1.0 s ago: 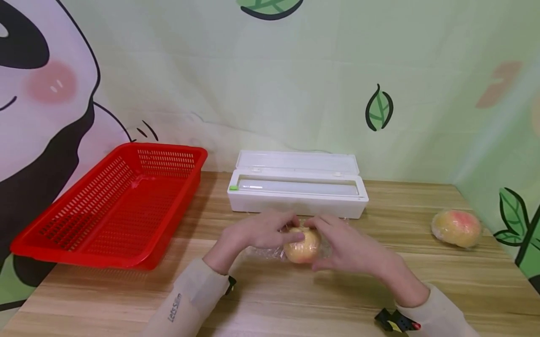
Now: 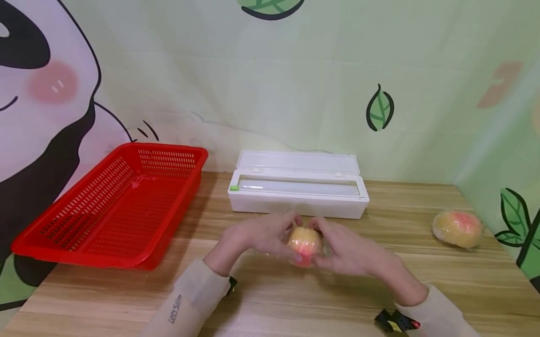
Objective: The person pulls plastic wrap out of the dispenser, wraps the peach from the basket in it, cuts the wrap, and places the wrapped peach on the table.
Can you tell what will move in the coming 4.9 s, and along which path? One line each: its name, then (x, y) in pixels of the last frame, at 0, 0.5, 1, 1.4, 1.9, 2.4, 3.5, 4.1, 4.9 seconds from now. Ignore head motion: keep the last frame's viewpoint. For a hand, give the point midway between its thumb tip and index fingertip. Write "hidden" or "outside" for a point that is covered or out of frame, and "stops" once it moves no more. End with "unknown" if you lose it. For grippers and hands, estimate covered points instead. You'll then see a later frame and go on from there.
peach in clear plastic wrap: (304, 246) (303, 246) (303, 248) (304, 244) (310, 236) (312, 224) (309, 213) (307, 212) (302, 214)
left hand: (297, 238) (296, 233) (298, 232) (294, 217) (291, 220) (293, 210) (291, 193) stops
right hand: (303, 236) (300, 230) (297, 242) (298, 238) (304, 234) (306, 221) (305, 213) stops

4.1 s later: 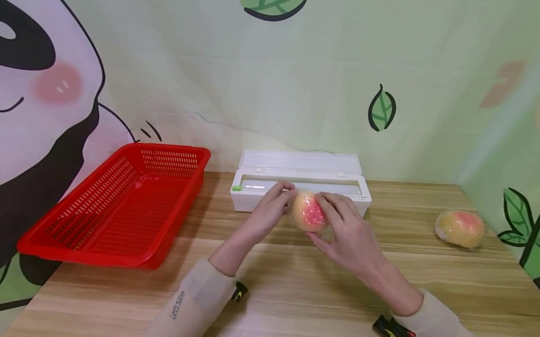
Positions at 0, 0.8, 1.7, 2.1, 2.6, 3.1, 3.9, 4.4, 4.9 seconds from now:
peach in clear plastic wrap: (309, 212) (305, 213) (304, 215) (306, 215) (309, 210) (305, 205) (303, 194) (306, 196) (313, 199)
left hand: (292, 189) (294, 191) (294, 192) (291, 189) (304, 195) (300, 194) (294, 184) (298, 187) (304, 192)
right hand: (306, 212) (303, 214) (300, 217) (303, 214) (306, 210) (309, 206) (318, 203) (325, 198) (332, 193)

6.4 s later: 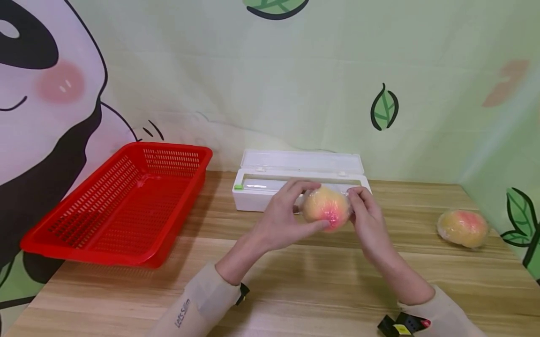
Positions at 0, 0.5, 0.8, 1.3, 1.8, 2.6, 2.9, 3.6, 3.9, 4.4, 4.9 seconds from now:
peach in clear plastic wrap: (327, 210) (329, 216) (329, 218) (325, 218) (320, 211) (319, 213) (315, 207) (320, 211) (326, 216) (334, 229) (336, 232)
left hand: (318, 204) (321, 212) (321, 213) (321, 211) (316, 204) (315, 206) (312, 201) (306, 190) (309, 196) (318, 206) (315, 205)
right hand: (338, 191) (333, 197) (333, 199) (334, 196) (328, 192) (326, 194) (320, 198) (313, 209) (318, 213) (326, 225) (328, 228)

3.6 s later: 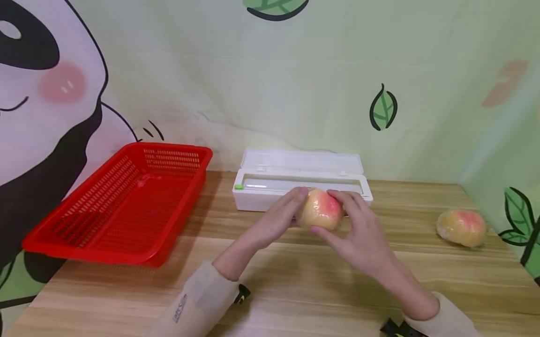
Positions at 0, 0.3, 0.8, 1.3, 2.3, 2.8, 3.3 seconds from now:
peach in clear plastic wrap: (320, 211) (326, 215) (334, 229) (335, 231) (408, 254) (461, 256) (471, 259)
left hand: (306, 190) (309, 195) (317, 205) (315, 205) (284, 217) (264, 209) (255, 205)
right hand: (313, 208) (318, 212) (325, 224) (328, 227) (393, 242) (444, 241) (460, 245)

